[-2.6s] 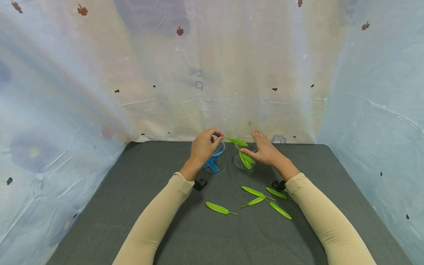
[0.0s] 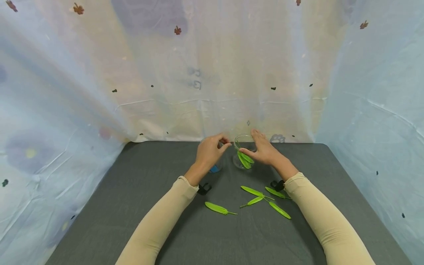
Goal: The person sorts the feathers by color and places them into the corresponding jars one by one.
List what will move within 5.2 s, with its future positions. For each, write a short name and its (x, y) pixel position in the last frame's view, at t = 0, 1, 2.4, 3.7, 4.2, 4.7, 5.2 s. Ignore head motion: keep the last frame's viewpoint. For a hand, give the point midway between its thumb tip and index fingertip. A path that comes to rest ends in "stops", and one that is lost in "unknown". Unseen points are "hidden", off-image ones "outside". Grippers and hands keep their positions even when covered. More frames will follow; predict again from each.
green feather: (217, 208) (217, 208) hidden hidden hidden hidden (223, 197)
left hand: (228, 145) (231, 187) (233, 219) (232, 219) (233, 212) (232, 197) (227, 184)

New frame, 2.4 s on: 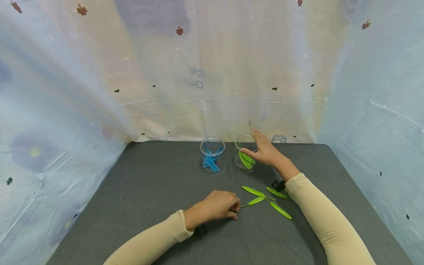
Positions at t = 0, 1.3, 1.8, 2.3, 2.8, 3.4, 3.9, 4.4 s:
green feather: hidden hidden hidden hidden (225, 196) (228, 163) (227, 145) (234, 134)
left hand: (234, 218) (233, 219) (235, 211) (234, 196) (229, 184) (215, 156) (211, 139) (218, 133)

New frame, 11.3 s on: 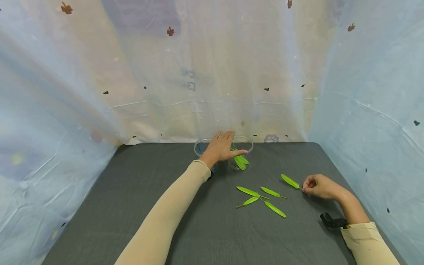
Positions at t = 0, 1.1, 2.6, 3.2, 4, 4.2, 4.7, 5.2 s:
green feather: (290, 181) (282, 155) (249, 140) (242, 144) (241, 148) stops
right hand: (302, 192) (297, 159) (259, 136) (251, 139) (251, 141) (255, 142) (264, 154) (266, 169)

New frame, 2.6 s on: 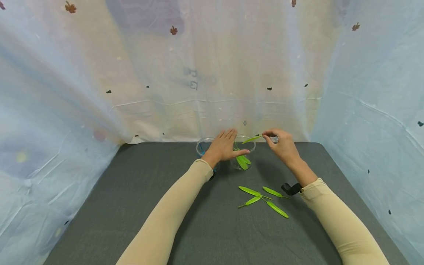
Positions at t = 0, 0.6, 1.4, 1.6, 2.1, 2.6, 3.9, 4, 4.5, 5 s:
green feather: (251, 140) (245, 143) (243, 148) stops
green feather: (272, 192) (272, 192) (272, 192) (272, 192) (272, 192) (272, 192) (273, 191) (273, 193) (274, 187) (272, 180)
right hand: (261, 136) (254, 139) (253, 141) (257, 142) (267, 154) (269, 169) (285, 201) (285, 201) (285, 196) (284, 181)

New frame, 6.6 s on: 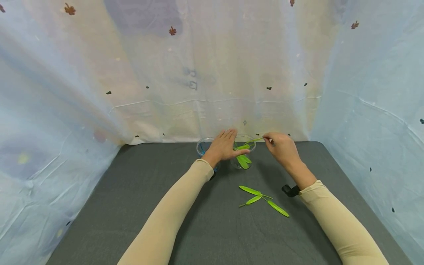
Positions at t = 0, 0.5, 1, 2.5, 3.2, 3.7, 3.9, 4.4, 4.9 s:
green feather: (252, 141) (246, 145) (245, 146) stops
green feather: (250, 191) (250, 191) (250, 191) (250, 191) (250, 191) (250, 191) (250, 191) (251, 193) (256, 182)
right hand: (262, 139) (253, 142) (252, 143) (262, 164) (266, 192) (267, 199) (267, 200) (267, 200) (270, 195)

